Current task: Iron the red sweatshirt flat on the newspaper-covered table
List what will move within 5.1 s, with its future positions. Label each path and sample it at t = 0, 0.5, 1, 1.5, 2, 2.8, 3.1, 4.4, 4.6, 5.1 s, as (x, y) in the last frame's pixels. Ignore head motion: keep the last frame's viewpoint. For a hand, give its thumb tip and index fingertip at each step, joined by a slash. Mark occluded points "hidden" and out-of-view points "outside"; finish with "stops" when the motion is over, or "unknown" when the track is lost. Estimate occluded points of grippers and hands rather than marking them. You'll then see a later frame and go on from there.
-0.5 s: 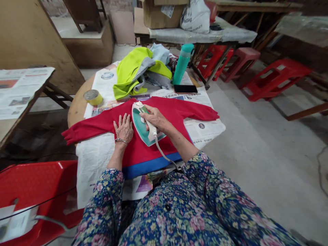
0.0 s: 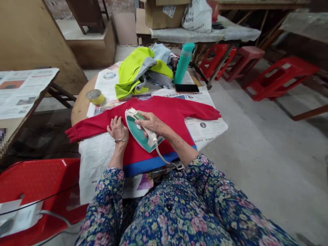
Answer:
teal and white iron: (142, 130) (138, 122) (140, 144) (139, 143) (167, 142) (184, 125) (188, 133) (186, 123) (188, 136) (182, 119)
left hand: (120, 122)/(121, 117) (114, 125)/(115, 115) (104, 120)/(113, 117) (104, 117)/(115, 118) (112, 117)/(116, 117) (118, 119)/(116, 117) (119, 119)/(118, 118) (166, 128)/(167, 119) (166, 128)/(167, 120) (172, 153)/(172, 137)
right hand: (131, 122)/(131, 119) (127, 113)/(125, 110) (128, 137)/(127, 126) (126, 136)/(128, 122) (163, 136)/(159, 123) (181, 114)/(181, 108) (185, 124)/(183, 113) (181, 112)/(179, 109) (184, 127)/(182, 116) (175, 109)/(175, 105)

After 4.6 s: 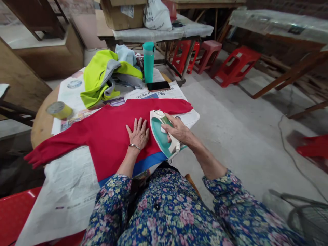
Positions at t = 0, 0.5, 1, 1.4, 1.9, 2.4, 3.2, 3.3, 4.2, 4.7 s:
teal and white iron: (165, 133) (157, 118) (147, 111) (141, 115) (135, 120) (125, 129) (123, 128) (124, 127) (114, 131) (118, 142)
left hand: (146, 129)/(146, 120) (157, 152)/(154, 137) (158, 154)/(155, 139) (163, 153)/(162, 143) (164, 153)/(164, 144) stops
right hand: (159, 125)/(157, 114) (148, 110)/(148, 106) (135, 98)/(143, 97) (128, 106)/(133, 102) (120, 108)/(128, 106) (111, 122)/(114, 118) (107, 122)/(110, 118) (109, 119)/(112, 115) (97, 127)/(99, 122) (110, 139)/(102, 131)

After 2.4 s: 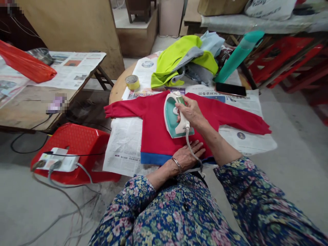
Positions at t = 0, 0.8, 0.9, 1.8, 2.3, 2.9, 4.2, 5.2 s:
teal and white iron: (177, 115) (176, 115) (177, 114) (167, 113) (167, 124) (169, 112) (154, 133) (179, 137)
left hand: (197, 158)/(204, 150) (196, 157)/(204, 150) (196, 157)/(203, 150) (196, 156)/(204, 150) (196, 157)/(204, 150) (146, 143)/(151, 138) (139, 140)/(141, 134) (135, 138)/(139, 132)
right hand: (170, 104)/(172, 101) (166, 103)/(169, 100) (169, 100)/(171, 98) (157, 103)/(159, 99) (165, 119)/(157, 109) (160, 100)/(163, 96) (136, 124)/(144, 109) (171, 130)/(170, 113)

